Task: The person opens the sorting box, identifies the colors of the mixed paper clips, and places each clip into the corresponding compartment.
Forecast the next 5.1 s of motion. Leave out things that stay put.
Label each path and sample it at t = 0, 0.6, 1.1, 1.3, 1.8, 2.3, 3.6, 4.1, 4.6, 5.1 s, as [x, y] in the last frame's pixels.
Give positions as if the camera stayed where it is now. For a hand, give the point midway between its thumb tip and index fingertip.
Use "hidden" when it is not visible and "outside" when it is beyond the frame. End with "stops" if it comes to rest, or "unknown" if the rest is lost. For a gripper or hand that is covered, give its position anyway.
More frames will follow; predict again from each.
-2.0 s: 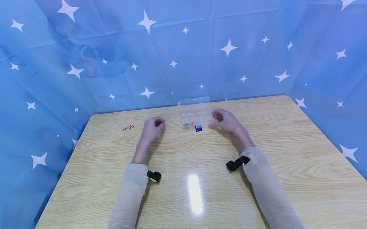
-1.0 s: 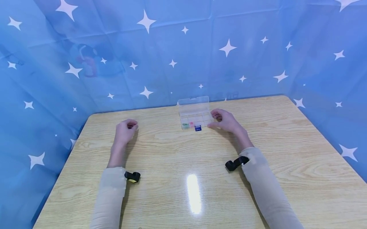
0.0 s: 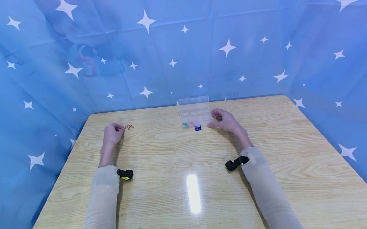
red paper clip: [124, 128] [125, 128] [133, 126] [139, 125] [149, 124] [160, 123] [183, 116] [184, 117] [185, 120] [185, 121]
left hand: [127, 128] [127, 129] [136, 126] [141, 126] [151, 125] [163, 124] [186, 117] [187, 117] [188, 118] [184, 118]

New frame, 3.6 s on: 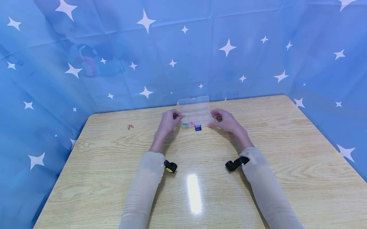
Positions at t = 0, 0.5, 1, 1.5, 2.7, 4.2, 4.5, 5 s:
left hand: [186, 117] [187, 117] [188, 118] [184, 118] [158, 124] [132, 129] stops

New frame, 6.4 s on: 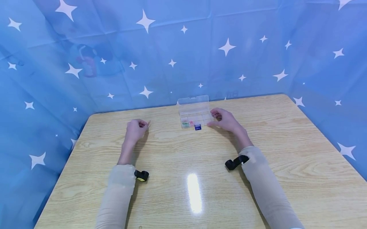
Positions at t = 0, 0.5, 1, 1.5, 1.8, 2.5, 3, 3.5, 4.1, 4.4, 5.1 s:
red paper clip: [149, 123] [160, 121] [170, 120] [177, 118] [180, 116] [183, 116] [184, 119] hidden hidden hidden hidden
left hand: [151, 126] [162, 123] [172, 121] [179, 119] [182, 118] [186, 117] [185, 117] [177, 119] [162, 121] [155, 122] [139, 123]

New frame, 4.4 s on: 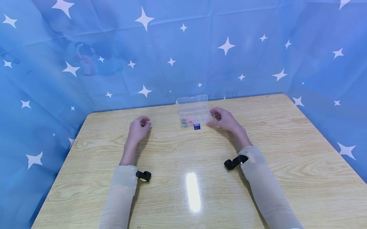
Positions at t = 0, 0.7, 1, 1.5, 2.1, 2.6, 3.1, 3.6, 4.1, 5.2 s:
red paper clip: [133, 125] [133, 125] [133, 125] [134, 125] [133, 125] [141, 124] [151, 121] [162, 119] [173, 116] [183, 115]
left hand: [154, 121] [138, 123] [134, 125] [136, 127] [135, 126] [143, 125] [153, 122] [164, 120] [175, 118] [185, 116]

